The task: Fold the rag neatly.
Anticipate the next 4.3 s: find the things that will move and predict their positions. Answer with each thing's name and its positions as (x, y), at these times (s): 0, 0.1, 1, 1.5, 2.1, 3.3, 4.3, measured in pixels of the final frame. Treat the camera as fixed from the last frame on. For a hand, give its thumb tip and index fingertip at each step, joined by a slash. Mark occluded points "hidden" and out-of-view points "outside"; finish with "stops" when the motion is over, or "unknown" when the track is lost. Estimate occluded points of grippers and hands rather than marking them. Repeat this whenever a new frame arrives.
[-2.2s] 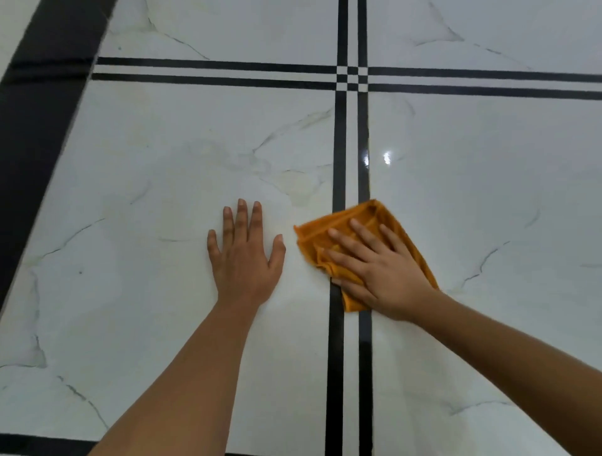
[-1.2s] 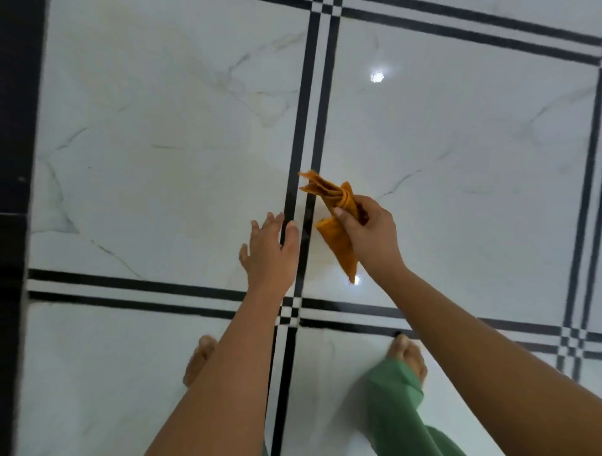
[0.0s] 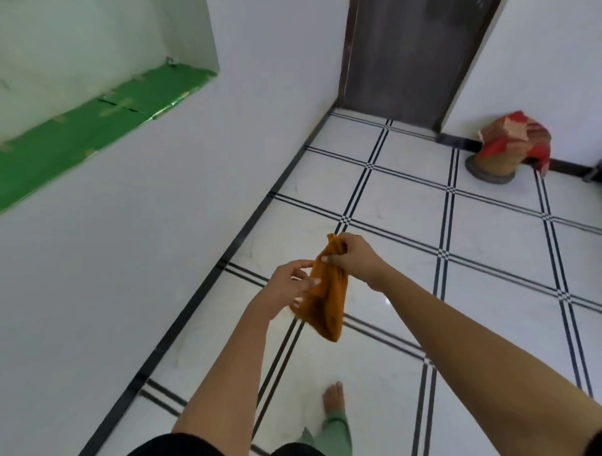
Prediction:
orange cloth rag: (325, 290) (323, 276) (315, 166) (332, 165) (340, 184) (308, 159) (310, 139)
left hand: (320, 278)/(317, 265) (324, 263)/(317, 260) (299, 165)/(290, 172) (315, 149)/(305, 153) (328, 143)/(309, 136) (275, 110)/(263, 117) (294, 78)/(287, 80)
right hand: (321, 257)/(329, 253) (322, 234)/(330, 231) (303, 126)/(303, 134) (324, 131)/(325, 127) (321, 134)/(316, 143) (301, 115)/(302, 113) (313, 71)/(295, 79)

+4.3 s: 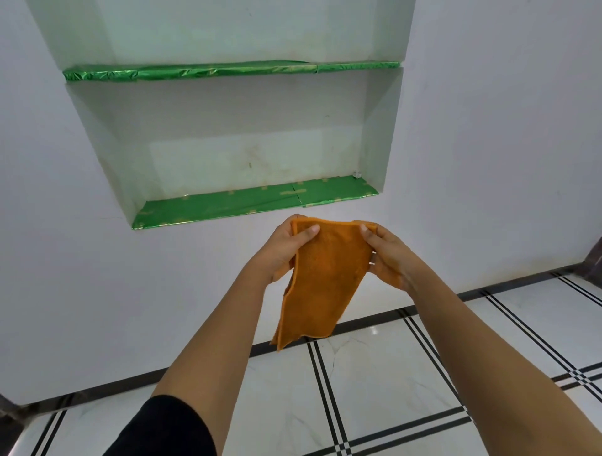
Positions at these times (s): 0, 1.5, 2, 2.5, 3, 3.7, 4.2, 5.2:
orange cloth rag: (322, 277) (314, 257) (313, 259) (313, 263) (306, 251) (309, 253) (299, 247) (311, 268)
left hand: (320, 226)/(318, 224) (291, 247)/(289, 221) (285, 238)/(284, 225) (281, 248)/(284, 230) (275, 217)/(278, 220) (281, 244)/(268, 215) (268, 243)/(277, 209) (297, 225)/(292, 225)
right hand: (357, 226)/(355, 225) (333, 232)/(336, 220) (333, 235)/(340, 213) (337, 241)/(337, 214) (335, 219)/(340, 223) (327, 239)/(333, 215) (318, 249)/(316, 223) (303, 250)/(307, 244)

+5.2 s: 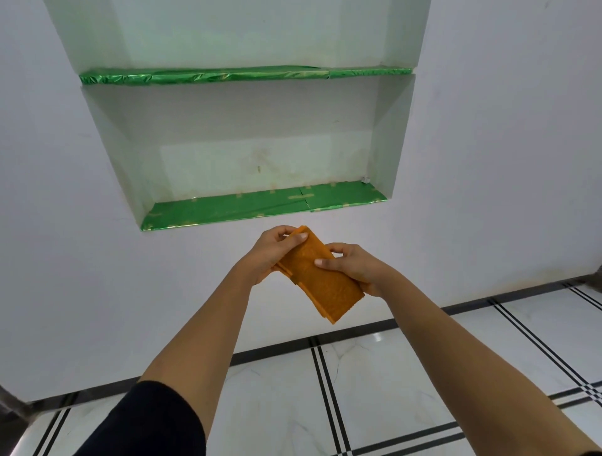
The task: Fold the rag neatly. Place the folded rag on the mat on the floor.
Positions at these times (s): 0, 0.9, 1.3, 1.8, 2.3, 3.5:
orange cloth rag: (321, 275) outside outside outside outside outside
left hand: (308, 231)/(302, 231) outside outside outside outside outside
right hand: (314, 257)/(317, 251) outside outside outside outside outside

